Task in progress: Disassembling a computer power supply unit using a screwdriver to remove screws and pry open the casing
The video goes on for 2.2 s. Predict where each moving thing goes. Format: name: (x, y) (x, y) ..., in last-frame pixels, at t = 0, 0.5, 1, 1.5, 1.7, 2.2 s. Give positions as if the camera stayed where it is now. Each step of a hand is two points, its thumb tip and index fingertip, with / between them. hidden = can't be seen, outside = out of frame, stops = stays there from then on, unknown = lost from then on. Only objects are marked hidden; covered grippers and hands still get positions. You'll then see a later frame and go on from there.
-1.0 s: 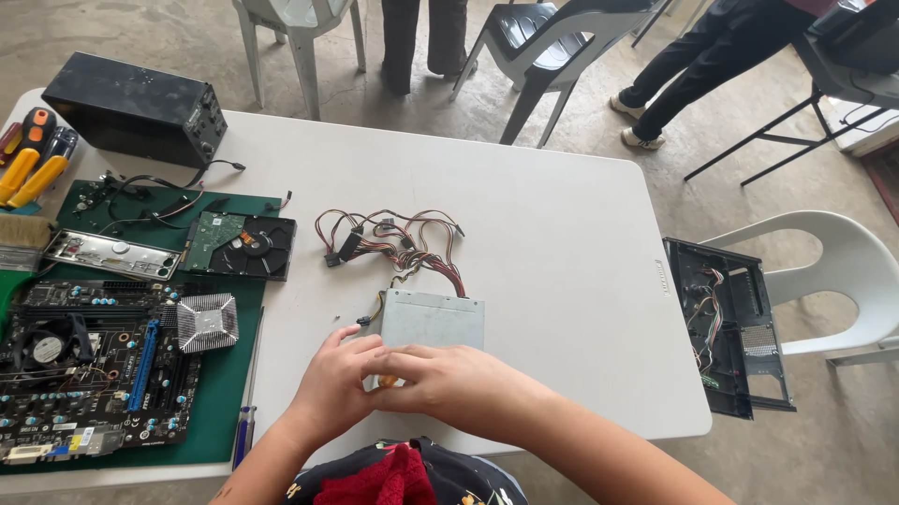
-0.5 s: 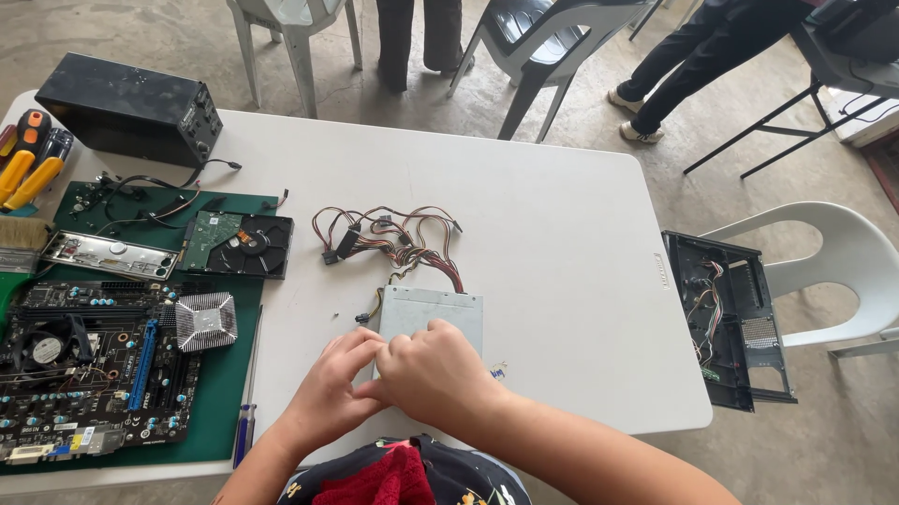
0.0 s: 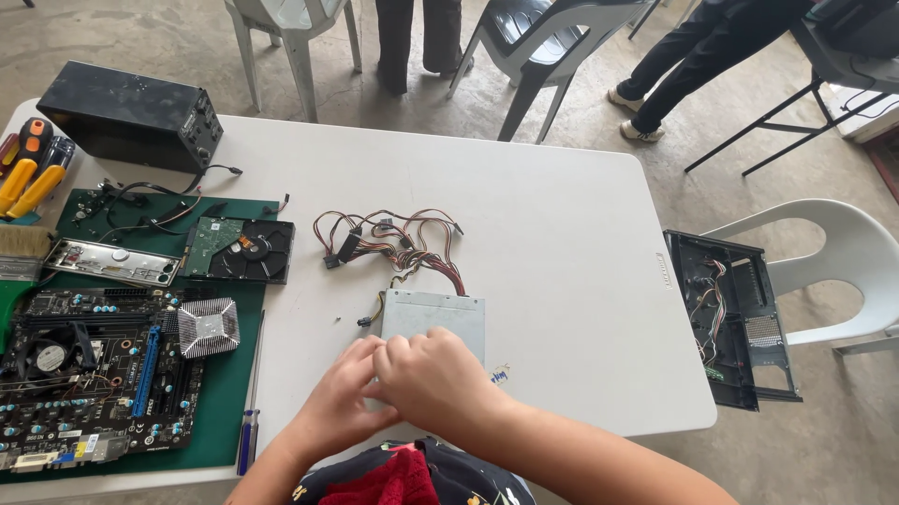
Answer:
left hand: (411, 407)/(400, 381) (402, 396)/(401, 358) (397, 408)/(406, 345) (375, 393)/(385, 387) (384, 390)/(391, 370) (381, 373)/(384, 360)
right hand: (364, 387)/(396, 369) (411, 381)/(386, 371) (406, 383)/(379, 367) (386, 387)/(378, 388) (395, 376)/(385, 371) (421, 389)/(386, 359)

